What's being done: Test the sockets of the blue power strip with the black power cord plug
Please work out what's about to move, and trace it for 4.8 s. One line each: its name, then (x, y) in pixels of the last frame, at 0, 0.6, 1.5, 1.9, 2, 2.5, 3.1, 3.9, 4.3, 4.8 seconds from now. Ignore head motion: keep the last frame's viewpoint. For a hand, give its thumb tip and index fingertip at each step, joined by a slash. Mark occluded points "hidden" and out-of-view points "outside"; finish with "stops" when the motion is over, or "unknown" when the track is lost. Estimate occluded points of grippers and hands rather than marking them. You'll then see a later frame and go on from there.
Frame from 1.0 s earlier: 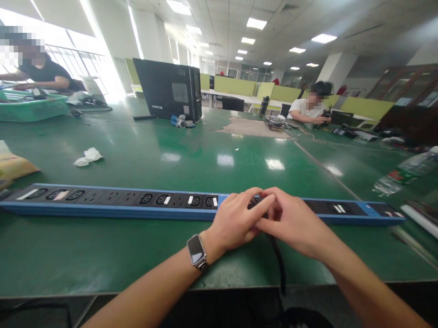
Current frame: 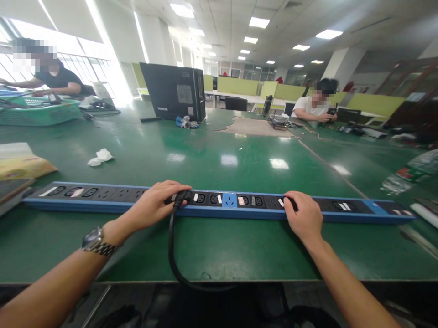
black power cord plug: (183, 196) (232, 198) (276, 200) (277, 199) (292, 185) (335, 201) (260, 198) (179, 192) (180, 193) (184, 199)
left hand: (186, 199)/(191, 187) (228, 205)/(236, 194) (243, 206)/(240, 195) (243, 206)/(240, 195) (243, 206)/(240, 196) (243, 206)/(240, 195) (252, 211)/(258, 192) (192, 200)/(198, 190) (184, 200)/(196, 187) (191, 210)/(199, 182)
right hand: (287, 200)/(284, 197) (287, 200)/(284, 197) (274, 199)/(278, 201) (279, 195)/(281, 196) (294, 186)/(297, 186) (333, 205)/(336, 203) (261, 204)/(258, 199) (268, 199)/(268, 198) stops

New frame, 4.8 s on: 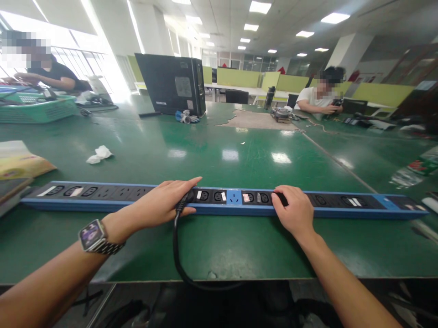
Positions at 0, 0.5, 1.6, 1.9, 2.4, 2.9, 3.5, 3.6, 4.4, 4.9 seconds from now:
black power cord plug: (187, 196) (216, 186) (281, 186) (282, 195) (285, 195) (284, 192) (342, 195) (342, 196) (221, 182) (184, 193)
left hand: (194, 207)/(202, 179) (220, 195)/(220, 179) (268, 197)/(270, 166) (249, 197)/(250, 179) (250, 200)/(252, 189) (250, 199)/(251, 191) (250, 199)/(251, 193) (250, 199)/(250, 193) (230, 190)/(233, 175) (193, 201)/(194, 186)
right hand: (275, 196)/(274, 195) (276, 195)/(274, 195) (281, 189)/(279, 193) (285, 194)/(286, 205) (283, 196)/(290, 205) (287, 190)/(287, 194) (342, 195)/(340, 195) (341, 195)/(339, 195) (270, 186)/(268, 177) (289, 193)/(288, 193)

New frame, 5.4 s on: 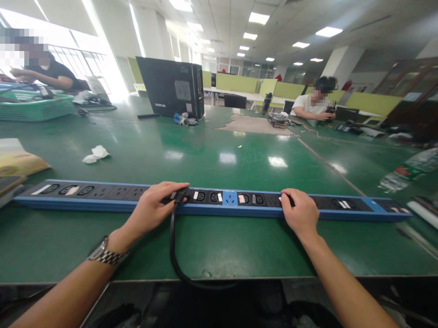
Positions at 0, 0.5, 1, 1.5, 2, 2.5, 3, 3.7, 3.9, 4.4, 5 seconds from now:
black power cord plug: (182, 193) (225, 191) (231, 196) (276, 191) (274, 198) (317, 179) (331, 199) (208, 178) (170, 183) (180, 196) (231, 192)
left hand: (186, 198)/(190, 187) (228, 195)/(230, 185) (227, 199)/(235, 190) (261, 200)/(261, 174) (246, 204)/(241, 191) (248, 209)/(240, 192) (248, 208)/(240, 192) (205, 188)/(211, 178) (173, 191)/(171, 176) (181, 199)/(187, 188) (227, 196)/(234, 185)
right hand: (285, 195)/(282, 194) (285, 195)/(282, 194) (284, 193)/(282, 192) (273, 190)/(271, 189) (271, 196)/(272, 195) (315, 180)/(315, 177) (326, 200)/(324, 197) (255, 200)/(253, 194) (270, 189)/(271, 188) (272, 194)/(271, 193) (272, 195)/(270, 193)

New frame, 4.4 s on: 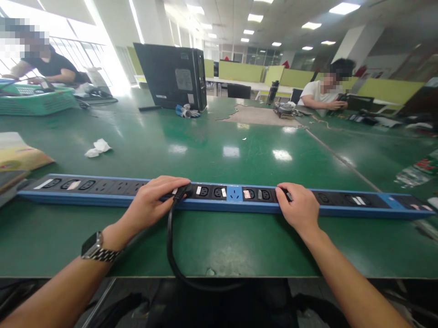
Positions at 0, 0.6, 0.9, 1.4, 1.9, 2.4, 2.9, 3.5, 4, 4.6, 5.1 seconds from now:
black power cord plug: (181, 192) (235, 188) (236, 193) (269, 180) (285, 190) (286, 191) (344, 195) (285, 190) (176, 187) (180, 176) (233, 187)
left hand: (182, 196)/(188, 183) (231, 192)/(238, 181) (232, 195)/(241, 186) (264, 188)/(272, 161) (248, 195)/(246, 187) (250, 194)/(247, 188) (250, 194)/(247, 188) (261, 204)/(265, 179) (183, 193)/(181, 179) (189, 187)/(188, 171) (235, 193)/(236, 182)
right hand: (278, 189)/(277, 189) (279, 190)/(277, 189) (279, 191)/(277, 189) (274, 180)/(271, 176) (285, 192)/(283, 192) (288, 189)/(289, 190) (344, 197)/(345, 192) (291, 193)/(291, 189) (283, 190)/(284, 184) (284, 191)/(282, 188) (284, 191)/(281, 189)

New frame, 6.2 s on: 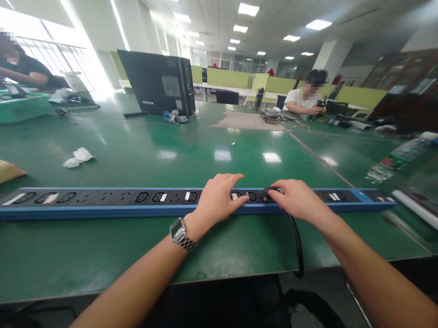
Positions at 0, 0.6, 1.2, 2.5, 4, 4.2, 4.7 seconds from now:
black power cord plug: (270, 192) (269, 192) (294, 178) (166, 190) (224, 189) (252, 185) (270, 193)
left hand: (248, 198)/(245, 178) (238, 203)/(233, 190) (239, 202)/(233, 190) (173, 196)/(169, 182) (228, 193)/(225, 180) (249, 189)/(248, 167) (239, 201)/(232, 184)
right hand: (269, 190)/(267, 193) (267, 192)/(270, 195) (294, 180)/(298, 179) (268, 188)/(269, 187) (272, 184)/(269, 185) (259, 181)/(260, 180) (268, 190)/(270, 191)

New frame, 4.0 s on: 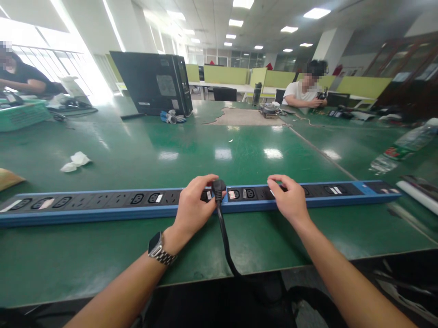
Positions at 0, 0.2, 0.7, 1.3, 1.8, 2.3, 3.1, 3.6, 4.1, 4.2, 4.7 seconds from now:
black power cord plug: (219, 187) (248, 181) (268, 189) (309, 173) (322, 186) (245, 193) (164, 193) (216, 185) (219, 191) stops
left hand: (224, 191)/(220, 178) (245, 186)/(243, 163) (236, 199)/(229, 182) (238, 201)/(229, 189) (237, 200)/(229, 188) (246, 203)/(254, 190) (163, 196)/(165, 185) (216, 195)/(220, 182) (212, 207)/(209, 185) stops
right hand: (269, 180)/(267, 181) (254, 177)/(256, 176) (265, 186)/(268, 187) (308, 172)/(309, 172) (319, 187)/(319, 186) (245, 205)/(250, 193) (267, 181)/(269, 185) (215, 188)/(218, 185) (220, 190)/(222, 188) stops

